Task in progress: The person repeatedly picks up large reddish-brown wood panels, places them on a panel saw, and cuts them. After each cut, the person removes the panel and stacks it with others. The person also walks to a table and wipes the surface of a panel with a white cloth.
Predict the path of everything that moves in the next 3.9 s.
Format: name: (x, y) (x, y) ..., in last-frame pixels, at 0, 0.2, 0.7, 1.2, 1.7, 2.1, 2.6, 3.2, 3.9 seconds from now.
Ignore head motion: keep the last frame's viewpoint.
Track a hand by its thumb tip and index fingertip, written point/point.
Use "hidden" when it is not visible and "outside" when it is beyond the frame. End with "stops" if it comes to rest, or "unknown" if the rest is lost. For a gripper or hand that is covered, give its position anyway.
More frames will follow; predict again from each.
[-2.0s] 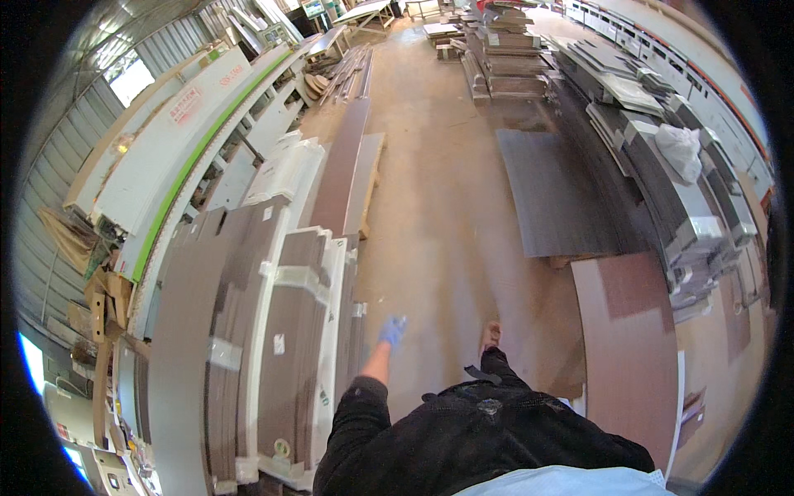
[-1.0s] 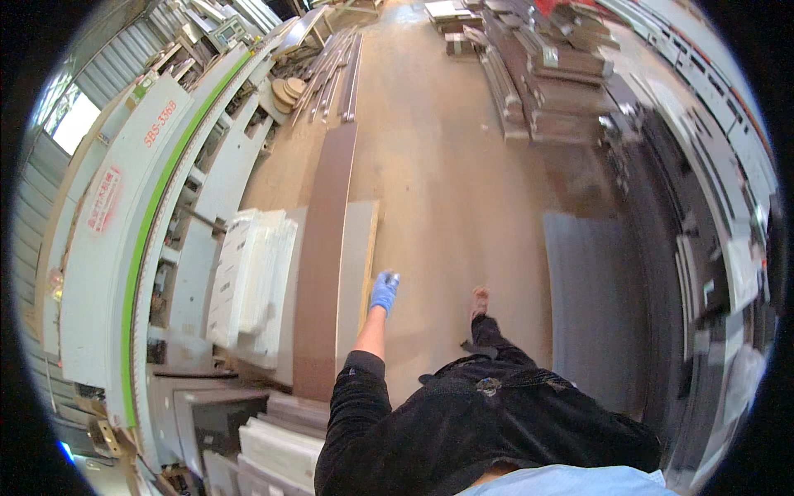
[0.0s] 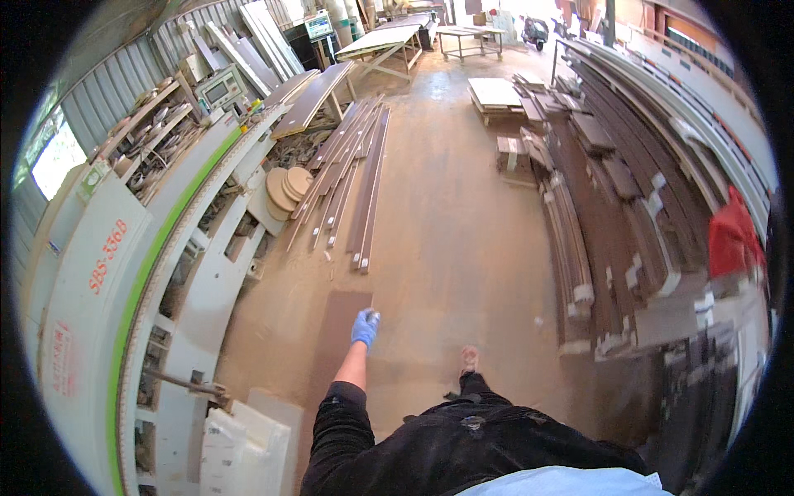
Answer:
white label backing strip: (373, 316) (386, 308) (387, 210) (389, 152) (391, 109) (391, 87) (393, 72) (394, 58) (390, 43)
left hand: (379, 319)/(373, 317) (406, 305)/(399, 306) (383, 263)/(377, 273) (392, 147)/(389, 152) (384, 142)/(381, 146) (389, 87)/(387, 89) (390, 101)/(389, 104) (400, 55)/(399, 57) (392, 42)/(389, 42)
right hand: (538, 421)/(542, 425) (537, 343)/(540, 349) (468, 207)/(471, 211) (475, 162)/(480, 166) (439, 111)/(441, 115) (455, 116)/(457, 118) (428, 76)/(429, 78) (442, 72)/(443, 74) (438, 56)/(440, 58)

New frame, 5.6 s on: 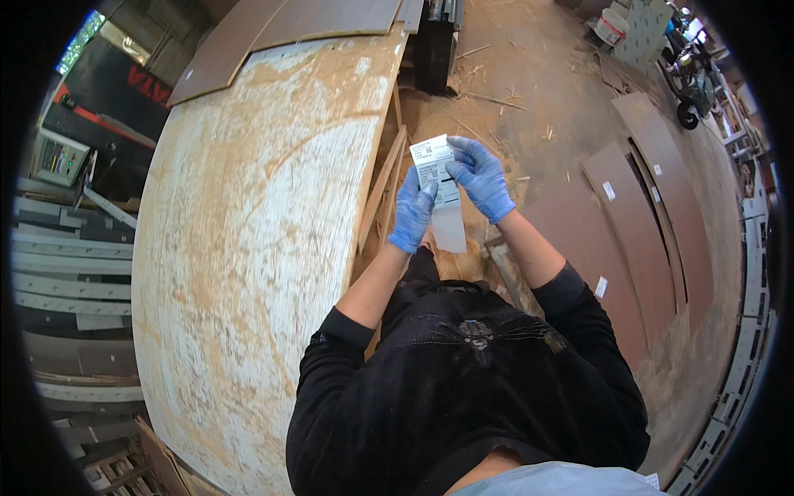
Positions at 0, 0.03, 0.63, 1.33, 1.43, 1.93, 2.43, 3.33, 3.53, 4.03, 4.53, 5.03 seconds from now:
white label backing strip: (440, 192) (441, 176) (424, 75) (393, 80) (393, 82) (385, 102) (380, 99) (321, 53) (326, 50) (357, 46) (352, 34) (353, 16)
small white printed label: hidden hidden hidden hidden hidden (360, 31) (356, 47) (324, 24) stops
small white printed label: hidden hidden hidden hidden hidden hidden hidden hidden hidden (358, 13) (393, 14) (391, 13)
left hand: (434, 182)/(432, 162) (434, 166)/(433, 149) (406, 65)/(418, 68) (385, 88)/(384, 92) (382, 90)/(380, 95) (368, 110)/(365, 114) (362, 110)/(359, 122) (315, 48)/(310, 55) (324, 46)/(317, 53) (357, 44)/(351, 50) (350, 32)/(346, 37) (345, 14)/(343, 21)
right hand: (449, 165)/(451, 140) (448, 152)/(448, 130) (429, 64)/(427, 61) (410, 66)/(405, 68) (408, 68)/(405, 70) (360, 35)/(357, 36) (361, 52)/(351, 51) (323, 48)/(308, 52) (326, 45)/(315, 48) (365, 20)/(364, 23) (407, 20)/(399, 18) (405, 15)/(397, 15)

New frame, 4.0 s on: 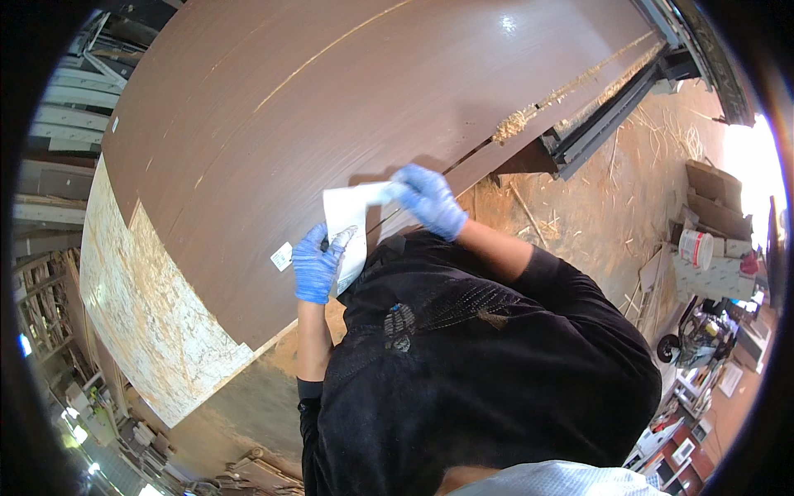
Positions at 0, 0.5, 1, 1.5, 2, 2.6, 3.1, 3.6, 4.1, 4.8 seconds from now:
white label backing strip: (346, 229) (354, 206) (382, 170) (418, 120) (426, 98) (398, 115) (405, 128) (422, 90) (543, 17) (589, 21)
small white printed label: (381, 193) (465, 174) (463, 173) (484, 143) stops
small white printed label: hidden hidden hidden hidden hidden (433, 19) outside outside stops
left hand: (345, 232)/(336, 226) (351, 205)/(344, 200) (370, 162)/(366, 160) (395, 99)/(391, 99) (388, 77)/(384, 76) (353, 127)/(345, 129) (377, 131)/(370, 135) (408, 81)/(397, 84) (532, 7)/(522, 7) (583, 7)/(574, 10)
right hand: (392, 196)/(391, 190) (476, 191)/(470, 177) (483, 181)/(473, 171) (445, 123)/(424, 98) (463, 103)/(444, 92) (433, 27)/(426, 24) outside (434, 4)/outside (563, 14)/(544, 5) (595, 21)/(587, 10)

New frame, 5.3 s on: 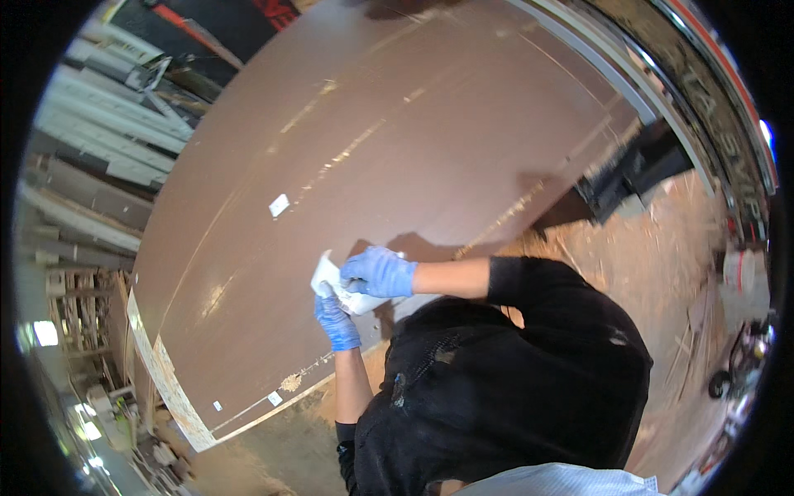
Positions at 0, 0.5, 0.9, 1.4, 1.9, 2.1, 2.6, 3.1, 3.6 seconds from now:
white label backing strip: (342, 288) (385, 329) (388, 324) (388, 307) (399, 293) (400, 293) (370, 305) (297, 416) (358, 340)
small white printed label: hidden (482, 153) (592, 96) (587, 74) stops
narrow brown wood offcut: (515, 223) (515, 223) (515, 223) (515, 223) (515, 223) (515, 223) (472, 234) (336, 270) (361, 283)
left hand: (319, 285)/(328, 276) (358, 357)/(364, 349) (374, 346)/(382, 334) (396, 340)/(401, 325) (415, 307)/(417, 298) (410, 309)/(410, 299) (369, 332)/(364, 327) (309, 419)/(314, 410) (357, 342)/(358, 335)
right hand: (351, 291)/(348, 282) (499, 151)/(497, 150) (596, 98)/(598, 97) (582, 75)/(593, 81) (578, 83)/(579, 72) (569, 125)/(566, 102) (553, 196)/(533, 182) (431, 225)/(408, 200) (339, 328)/(325, 322)

